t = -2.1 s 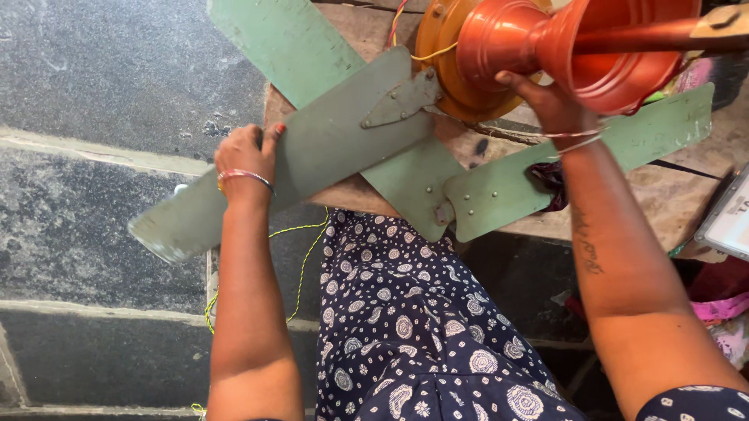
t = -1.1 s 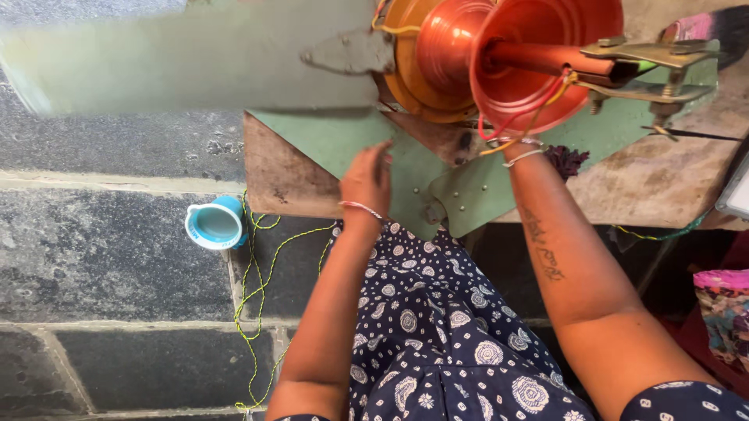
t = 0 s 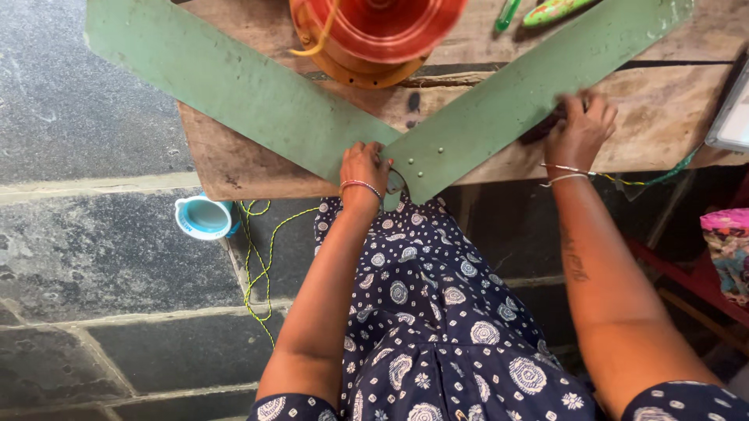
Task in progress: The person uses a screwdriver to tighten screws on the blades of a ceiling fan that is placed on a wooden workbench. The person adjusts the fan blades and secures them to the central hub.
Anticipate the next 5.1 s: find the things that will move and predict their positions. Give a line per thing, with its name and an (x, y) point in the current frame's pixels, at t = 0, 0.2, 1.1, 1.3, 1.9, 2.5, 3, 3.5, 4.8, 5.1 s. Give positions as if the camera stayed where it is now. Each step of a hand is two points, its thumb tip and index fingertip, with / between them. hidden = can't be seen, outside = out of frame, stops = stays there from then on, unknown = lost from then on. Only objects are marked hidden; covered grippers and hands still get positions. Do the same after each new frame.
green fan blade: (538, 94) (547, 97) (512, 290) (402, 172) (291, 172) (268, 178) (263, 183) (258, 177) stops
dark maroon rag: (543, 126) (518, 95) stops
left hand: (390, 163)/(383, 150) (405, 176)/(401, 162) (309, 165)/(302, 128) (326, 168)/(334, 168) (270, 188)/(266, 212) (271, 180)/(263, 203) (273, 185)/(268, 209) stops
right hand: (557, 124)/(551, 100) (478, 145)/(470, 107) (625, 38)/(461, 70) (446, 67)/(422, 58) outside (421, 32)/(419, 24) (340, 37)/(337, 23) (332, 40)/(328, 27) (327, 41)/(321, 27) (324, 42)/(320, 29)

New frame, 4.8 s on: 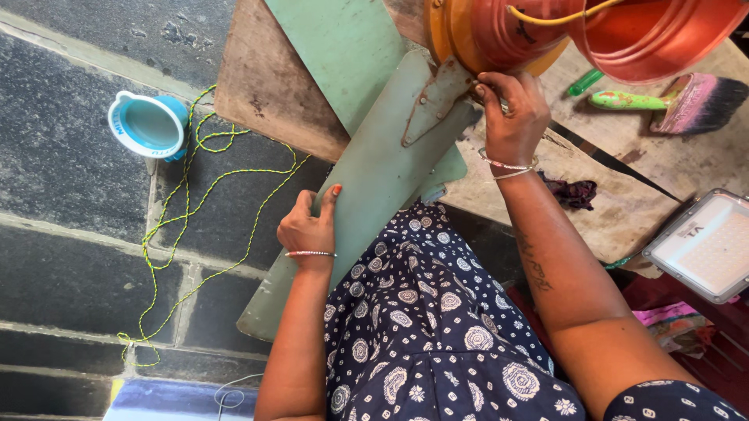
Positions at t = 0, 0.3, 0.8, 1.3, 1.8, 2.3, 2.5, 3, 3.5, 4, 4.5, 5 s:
green fan blade: (363, 193) (361, 194) (361, 197) (361, 198) (361, 198) (359, 198) (359, 198) (360, 198) (359, 197) (359, 200) (362, 198) (371, 207)
right hand: (479, 88)/(485, 76) (476, 88)/(483, 77) (469, 90)/(476, 83) (465, 90)/(479, 92) (467, 79)/(485, 87) (465, 87)/(484, 94) (467, 89)/(473, 82) (469, 89)/(480, 78) (472, 94)/(472, 84) (461, 86)/(479, 87) (467, 87)/(474, 77) (479, 92)/(483, 88)

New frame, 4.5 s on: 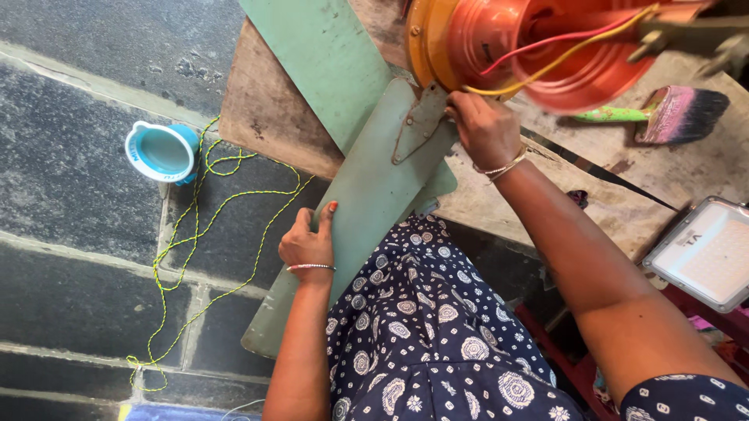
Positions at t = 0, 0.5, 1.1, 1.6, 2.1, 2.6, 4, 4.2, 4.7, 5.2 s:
left hand: (335, 203)/(315, 221) (336, 204)/(314, 217) (329, 215)/(309, 237) (335, 207)/(316, 224) stops
right hand: (445, 106)/(451, 97) (459, 111)/(462, 107) (590, 85)/(599, 73) (566, 106)/(574, 95) (426, 94)/(426, 81) (422, 92)/(423, 89) (418, 92)/(430, 90) (409, 87)/(431, 87) (416, 91)/(430, 80) (420, 95)/(431, 90)

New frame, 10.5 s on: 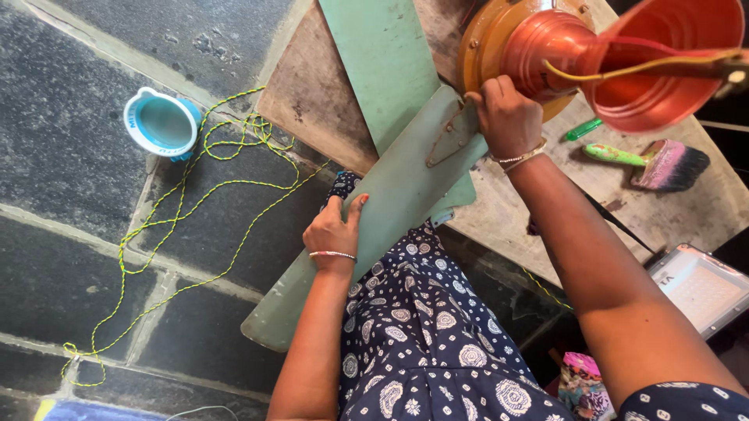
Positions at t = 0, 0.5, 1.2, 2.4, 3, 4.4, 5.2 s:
orange ceiling fan motor with downrod: (550, 56) (550, 56) (550, 56) (550, 56) (550, 56) (539, 121) (553, 80)
green fan blade: (372, 216) (372, 216) (368, 216) (354, 202) (357, 170) (357, 241) (355, 201)
green fan blade: (383, 72) (383, 72) (383, 72) (418, 135) (576, 326) (377, 321) (378, 291)
left hand: (364, 197)/(341, 214) (364, 196)/(341, 213) (361, 195)/(337, 211) (358, 195)/(328, 204) (349, 177)/(321, 171) (374, 374)/(363, 362) (381, 355)/(370, 345)
right hand: (472, 99)/(485, 96) (477, 104)/(476, 94) (472, 105)/(481, 101) (493, 228)/(494, 214) (671, 374)/(670, 359) (544, 154)/(554, 126) (563, 137)/(607, 104)

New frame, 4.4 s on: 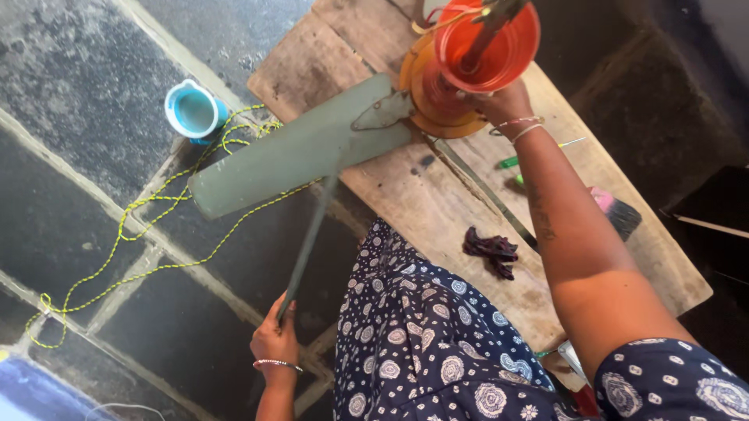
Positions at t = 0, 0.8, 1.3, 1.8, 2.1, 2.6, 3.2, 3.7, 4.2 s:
orange ceiling fan motor with downrod: (459, 72) (475, 55) (480, 55) (473, 56) (466, 60) (466, 62) (455, 57) stops
green fan blade: (298, 146) (304, 116) (311, 111) (285, 112) (259, 33) (380, 30) (360, 19) stops
green fan blade: (307, 248) (313, 222) (335, 206) (312, 225) (287, 204) (361, 237) (411, 222) (494, 186) (574, 147)
left hand: (292, 301)/(285, 291) (303, 282)/(297, 278) (318, 267)/(311, 263) (312, 273)/(314, 270) (295, 261)/(297, 257) (336, 266)/(333, 252) (397, 229)/(397, 220) (478, 217)/(466, 204) (548, 186)/(538, 184)
right hand: (460, 95)/(469, 75) (485, 103)/(513, 72) (466, 120)/(478, 111) (510, 58)/(507, 60) (501, 86)/(501, 82) (487, 98)/(490, 95) (462, 168)/(475, 145) (534, 127)/(551, 92) (619, 87)/(637, 48)

